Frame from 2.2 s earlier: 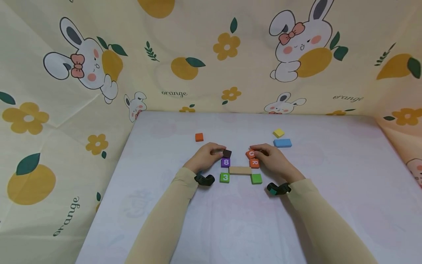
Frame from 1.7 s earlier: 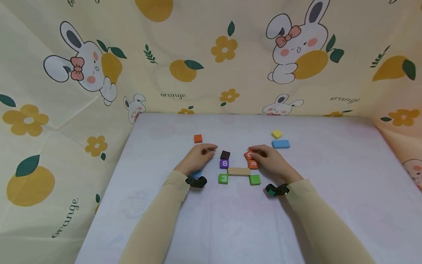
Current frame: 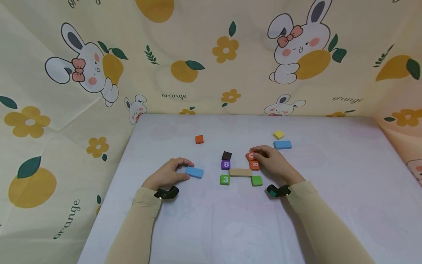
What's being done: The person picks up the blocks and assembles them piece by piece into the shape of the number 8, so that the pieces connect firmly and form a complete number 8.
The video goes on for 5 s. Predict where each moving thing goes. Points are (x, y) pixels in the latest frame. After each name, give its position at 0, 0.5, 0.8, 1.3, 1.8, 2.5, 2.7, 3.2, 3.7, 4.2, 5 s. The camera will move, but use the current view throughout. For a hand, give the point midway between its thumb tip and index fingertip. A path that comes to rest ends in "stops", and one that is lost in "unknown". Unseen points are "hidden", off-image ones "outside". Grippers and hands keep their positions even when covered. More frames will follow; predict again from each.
light blue rectangular block: (194, 172) (194, 172) (195, 171) (195, 170) (195, 170) (227, 141) (230, 140) (230, 143) (235, 149) (238, 150) (238, 150)
left hand: (196, 172) (196, 172) (196, 172) (196, 171) (197, 170) (228, 143) (232, 141) (231, 142) (235, 145) (238, 146) (239, 147)

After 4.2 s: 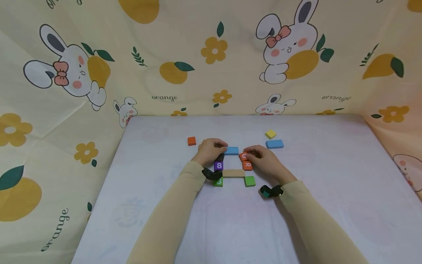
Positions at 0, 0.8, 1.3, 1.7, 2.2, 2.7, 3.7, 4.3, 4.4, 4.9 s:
plain orange square block: (192, 141) (192, 141) (192, 141) (192, 141) (192, 141) (193, 142) (197, 163) (212, 192) stops
left hand: (231, 147) (232, 147) (225, 147) (211, 146) (195, 141) (196, 143) (200, 165) (215, 192) stops

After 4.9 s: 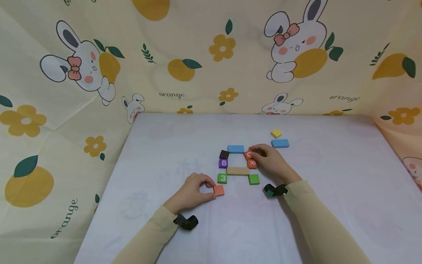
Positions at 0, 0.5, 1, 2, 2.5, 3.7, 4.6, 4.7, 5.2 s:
yellow square block: (276, 133) (276, 133) (276, 133) (276, 133) (276, 133) (277, 134) (261, 177) (259, 182) (255, 194)
right hand: (253, 152) (253, 151) (253, 152) (256, 149) (279, 131) (284, 131) (267, 178) (264, 183) (259, 195)

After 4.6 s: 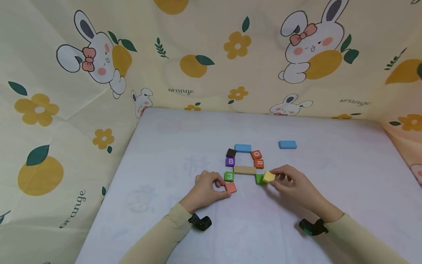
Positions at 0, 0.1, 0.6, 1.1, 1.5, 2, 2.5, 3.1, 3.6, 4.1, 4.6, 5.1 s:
yellow square block: (269, 177) (266, 182) (261, 193) (262, 191) stops
right hand: (274, 178) (272, 183) (266, 194) stops

